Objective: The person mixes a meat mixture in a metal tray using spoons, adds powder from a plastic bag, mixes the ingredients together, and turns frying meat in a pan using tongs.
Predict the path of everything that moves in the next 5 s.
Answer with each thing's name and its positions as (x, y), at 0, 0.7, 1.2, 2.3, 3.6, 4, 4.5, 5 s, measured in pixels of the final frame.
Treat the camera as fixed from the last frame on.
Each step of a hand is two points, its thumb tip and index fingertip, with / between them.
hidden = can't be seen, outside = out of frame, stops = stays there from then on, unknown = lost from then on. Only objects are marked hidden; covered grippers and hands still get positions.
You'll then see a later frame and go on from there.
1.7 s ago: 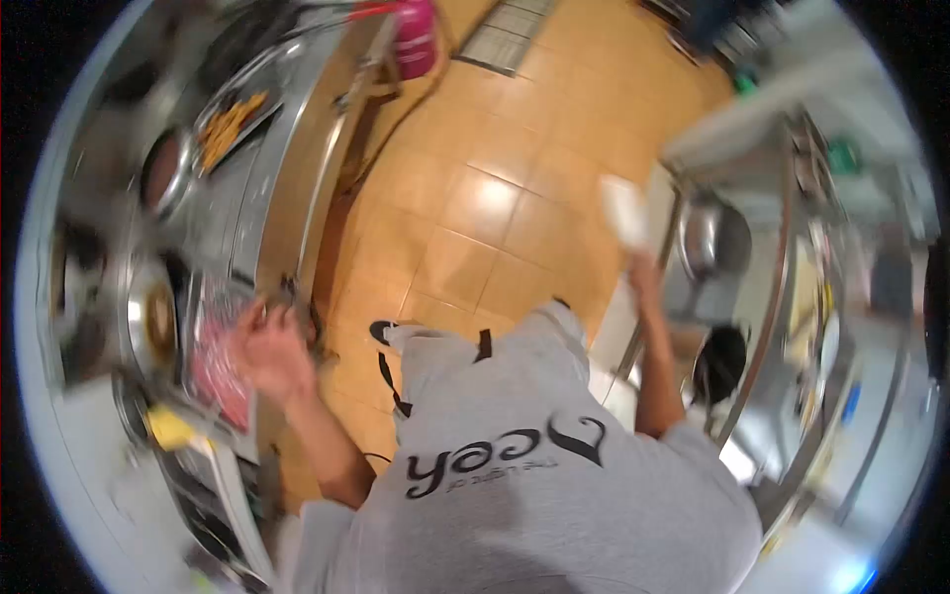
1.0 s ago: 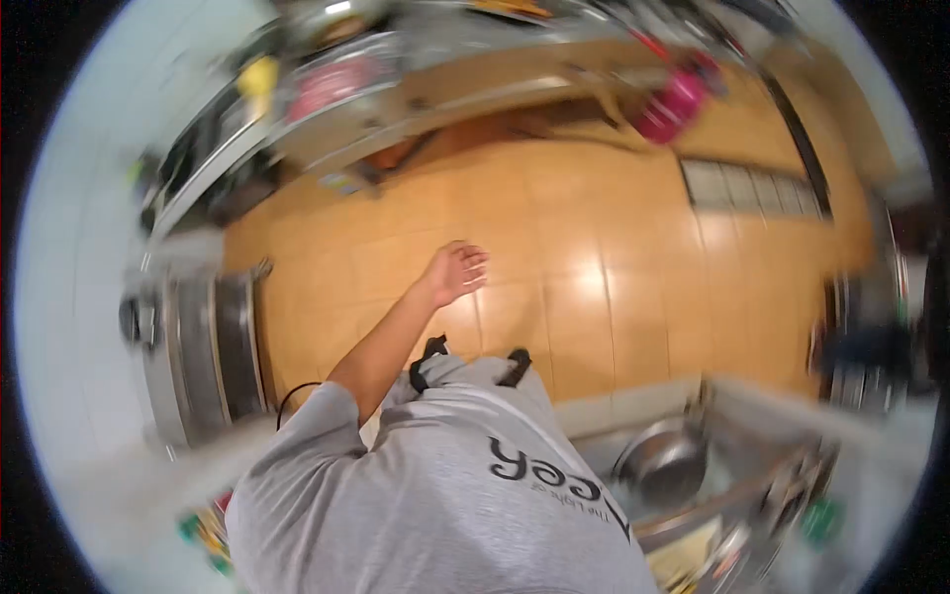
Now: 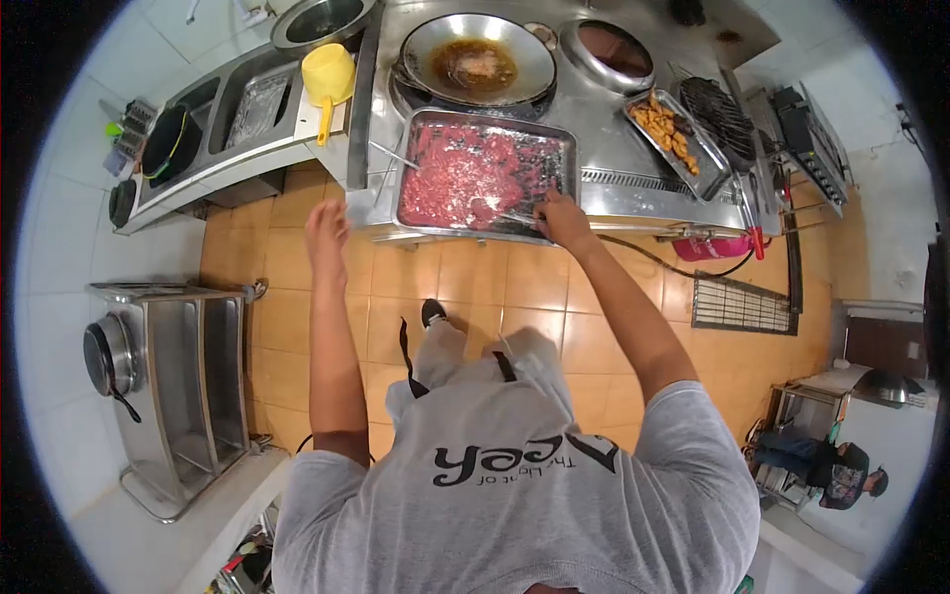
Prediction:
metal tongs with red handles: (750, 215) (750, 215) (750, 215) (750, 215) (753, 211) (777, 193) (571, 66) (525, 65)
metal spoon: (393, 156) (397, 154) (397, 157) (399, 164) (379, 206) (400, 190) stops
metal spoon: (515, 217) (520, 192) (513, 151) (520, 156) (516, 193) stops
left hand: (333, 205)/(337, 203) (391, 149)/(391, 153) (402, 155)/(397, 160) (399, 161)/(398, 158) (371, 205)/(372, 210) (392, 187)/(396, 200) (388, 197)/(393, 205) (389, 201)/(386, 204)
right hand: (541, 223)/(541, 217) (555, 198)/(555, 186) (528, 172)/(530, 145) (540, 169)/(534, 145) (746, 243)/(749, 243) (767, 240)/(763, 239) (617, 75)/(614, 89) (558, 71)/(559, 89)

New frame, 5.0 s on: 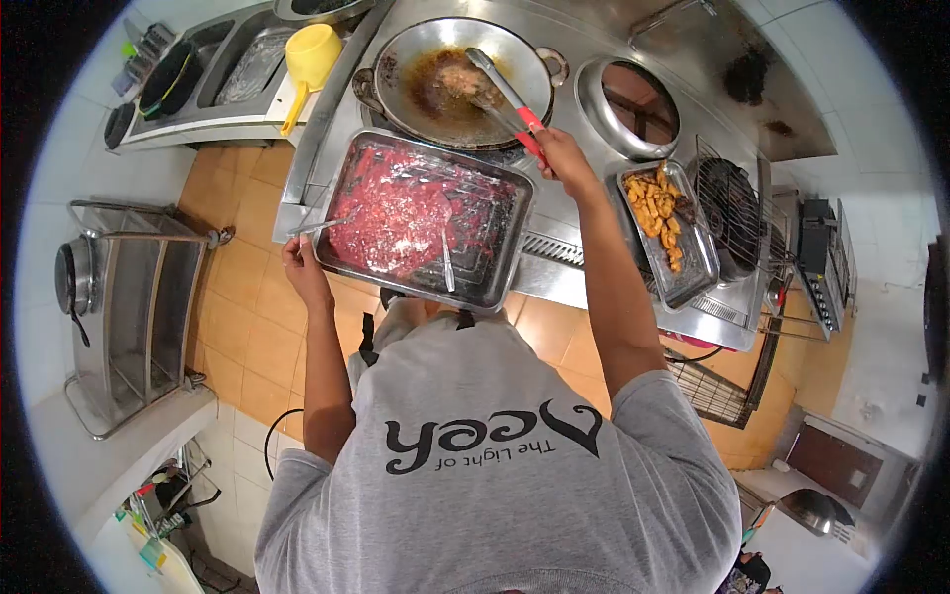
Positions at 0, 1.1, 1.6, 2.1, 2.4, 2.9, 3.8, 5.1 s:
metal tongs with red handles: (505, 104) (492, 88) (495, 89) (478, 67) (492, 57) (493, 62) (509, 77) (599, 261)
small meat patty: (465, 80) (452, 64) (450, 60) (433, 50) (438, 51) (436, 54) (454, 81) (464, 89)
left hand: (304, 237)/(304, 236) (299, 249)/(302, 248) (299, 250)/(301, 248) (297, 255)/(299, 253) (297, 254)/(298, 253) (301, 244)/(302, 244) (304, 232)/(308, 232) (317, 227)/(315, 223)
right hand: (535, 125)/(531, 145) (518, 114)/(510, 131) (523, 114)/(512, 125) (509, 88)/(502, 102) (520, 74)/(514, 89) (525, 78)/(525, 96) (547, 98)/(547, 123) (608, 317)/(623, 299)

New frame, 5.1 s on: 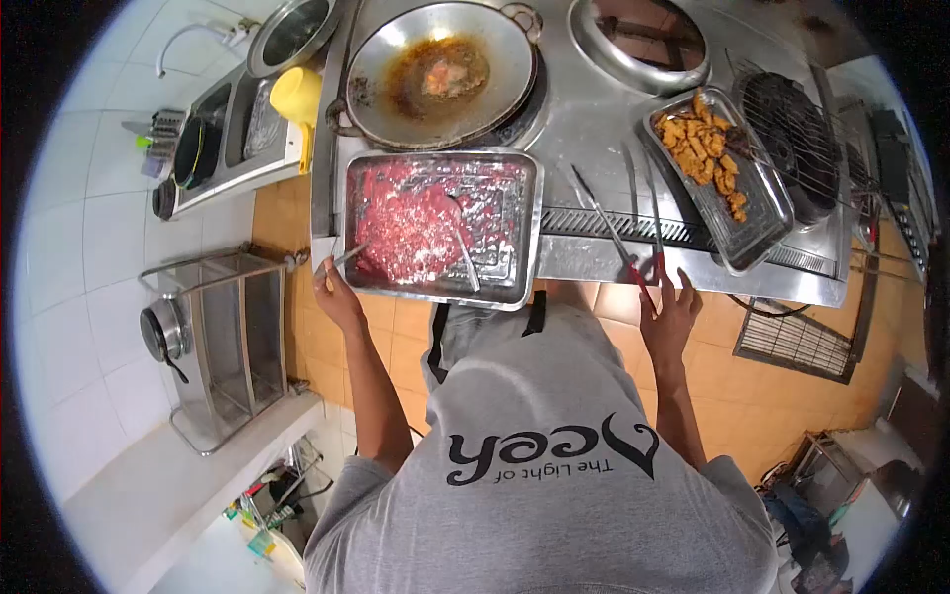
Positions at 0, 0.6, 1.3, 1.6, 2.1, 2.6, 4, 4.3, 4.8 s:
metal tongs with red handles: (629, 230) (633, 209) stops
metal spoon: (347, 257) (321, 224) (342, 199) (351, 205) (358, 216) (327, 212) (346, 223) (318, 222) (316, 215)
metal spoon: (465, 252) (459, 241) (430, 278) (404, 286) (415, 251) (394, 250) (390, 216) (415, 206) (424, 207)
raw minced meat mixture: (408, 227) (408, 227) (407, 227) (397, 232) (401, 235) (388, 235) (391, 251) (390, 240) (394, 237)
left hand: (329, 263)/(331, 258) (301, 229)/(307, 222) (321, 201)/(330, 196) (333, 202)/(344, 198) (337, 213)/(347, 210) (306, 211)/(318, 206) (330, 224)/(341, 223) (293, 225)/(304, 222) (286, 218)/(297, 213)
right hand: (651, 294)/(665, 272) (463, 272)/(475, 265) (447, 308)/(451, 297) (431, 317)/(428, 302) (422, 286)/(430, 265) (415, 278)/(415, 269) (409, 228)/(413, 223) (421, 226)/(426, 214) (433, 225)/(435, 210)

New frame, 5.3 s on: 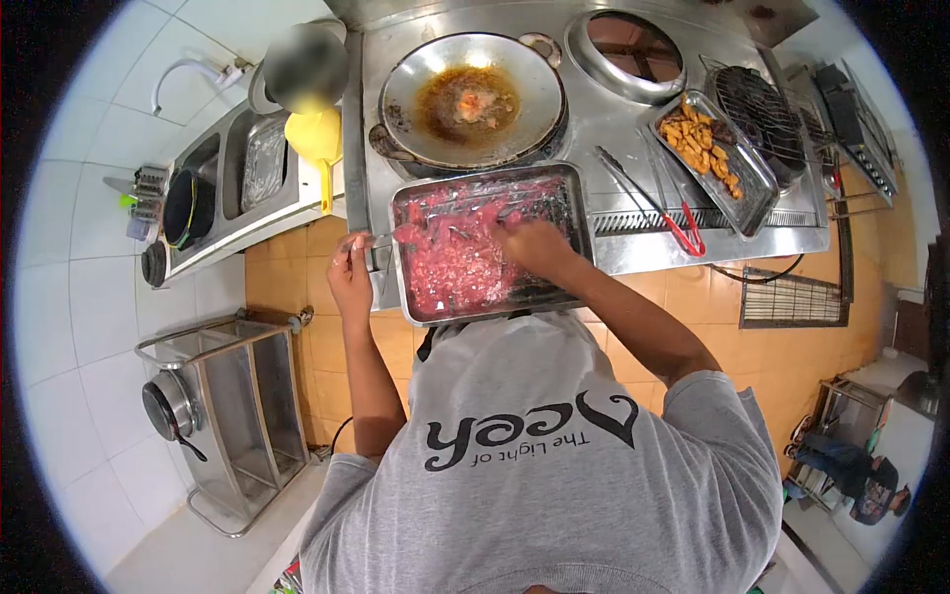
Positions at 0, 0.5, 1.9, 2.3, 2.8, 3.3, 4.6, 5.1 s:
metal spoon: (383, 239) (374, 238) (402, 248) (411, 262) (411, 260) (389, 269) (401, 247) (416, 240)
metal spoon: (491, 220) (464, 224) (542, 244) (517, 291) (479, 296) (534, 289) (520, 267) (511, 233)
left hand: (357, 242)/(365, 237) (347, 251)/(355, 246) (381, 247)/(387, 245) (390, 256)/(399, 255) (391, 251)/(398, 248) (368, 267)/(372, 260) (369, 248)/(379, 248) (391, 232)/(400, 230)
right hand: (505, 241)/(500, 229) (481, 231)/(474, 220) (561, 266)/(547, 249) (530, 313)/(524, 300) (501, 314)/(486, 288) (569, 302)/(552, 291) (549, 288)/(539, 274) (531, 257)/(523, 244)

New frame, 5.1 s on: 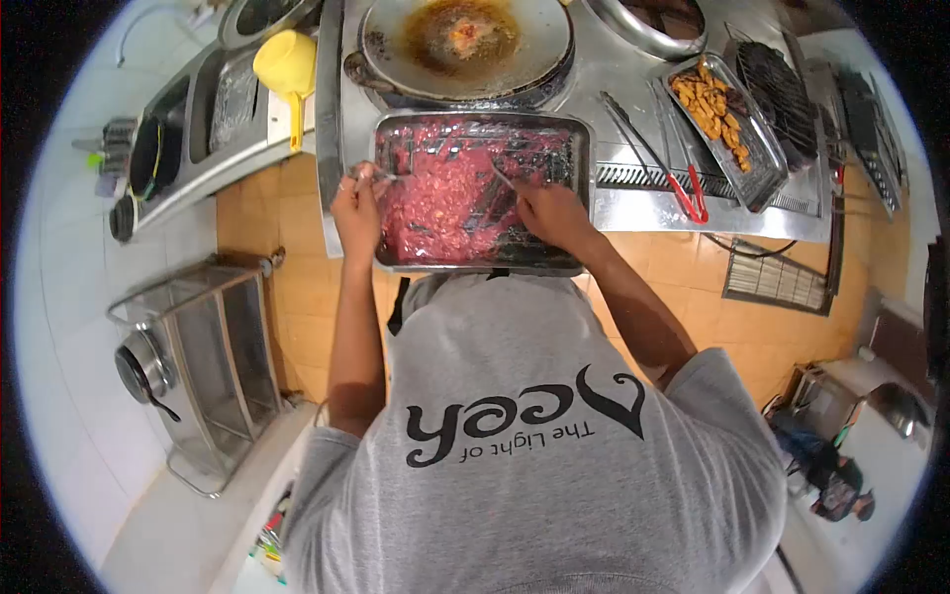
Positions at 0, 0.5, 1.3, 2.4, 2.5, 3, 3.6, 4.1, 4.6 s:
metal spoon: (392, 178) (380, 176) (365, 169) (377, 201) (385, 202) (371, 201) (409, 204) (364, 193) (410, 189)
metal spoon: (502, 175) (525, 206) (493, 133) (494, 208) (489, 185) (540, 204) (551, 182) (545, 186) (514, 175)
raw minced meat mixture: (445, 200) (451, 208) (450, 197) (449, 216) (452, 217) (454, 221) (467, 211) (456, 208) (467, 205)
left hand: (364, 169)/(374, 167) (344, 177)/(352, 174) (324, 176)/(335, 172) (349, 200)/(355, 195) (359, 201)/(366, 197) (341, 204)/(350, 200) (380, 204)/(390, 202) (331, 196)/(343, 190) (381, 185)/(395, 185)
right hand: (522, 204)/(514, 188) (574, 233)/(555, 215) (518, 171)/(510, 157) (522, 219)/(503, 208) (523, 204)/(505, 191) (587, 213)/(570, 206) (587, 202)/(568, 190) (592, 212)/(576, 198) (543, 200)/(529, 189)

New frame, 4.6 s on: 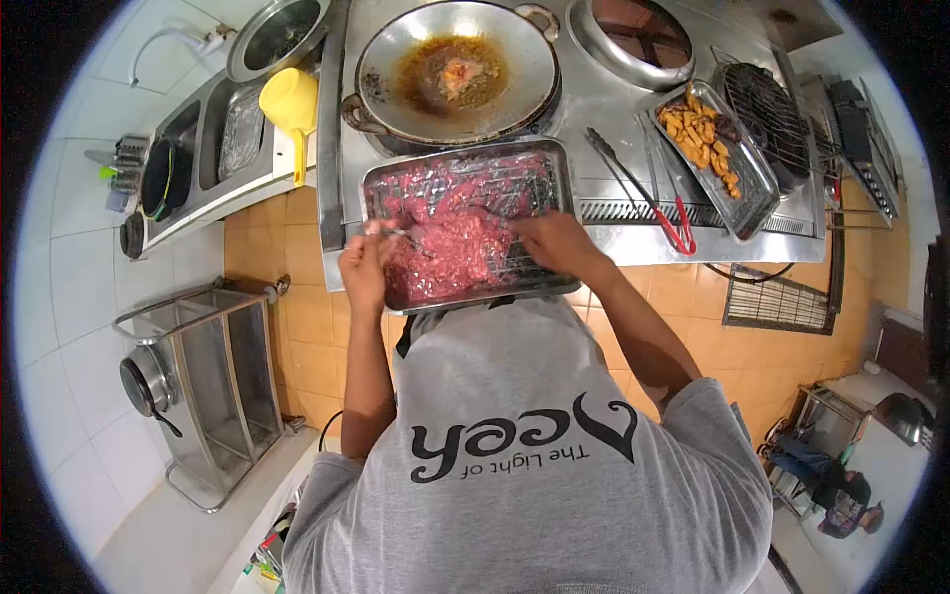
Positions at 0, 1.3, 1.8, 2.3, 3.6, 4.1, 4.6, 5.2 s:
metal spoon: (398, 232) (368, 232) (366, 231) (368, 233) (355, 217) (399, 223) (385, 251) (379, 272)
metal spoon: (497, 217) (445, 223) (448, 227) (448, 232) (494, 192) (514, 238) (542, 239) (474, 277)
raw minced meat mixture: (451, 247) (432, 256) (431, 255) (432, 257) (442, 245) (453, 247) (449, 249) (440, 249)
left hand: (371, 228)/(385, 227) (344, 226)/(353, 224) (343, 224)/(351, 223) (343, 225)/(353, 223) (320, 221)/(330, 214) (383, 217)/(392, 215) (360, 260)/(371, 257) (358, 269)/(367, 265)
right hand: (525, 240)/(512, 230) (468, 235)/(460, 228) (466, 243)/(471, 237) (482, 240)/(483, 237) (502, 219)/(500, 212) (550, 252)/(528, 237) (579, 271)/(567, 247) (499, 284)/(485, 273)

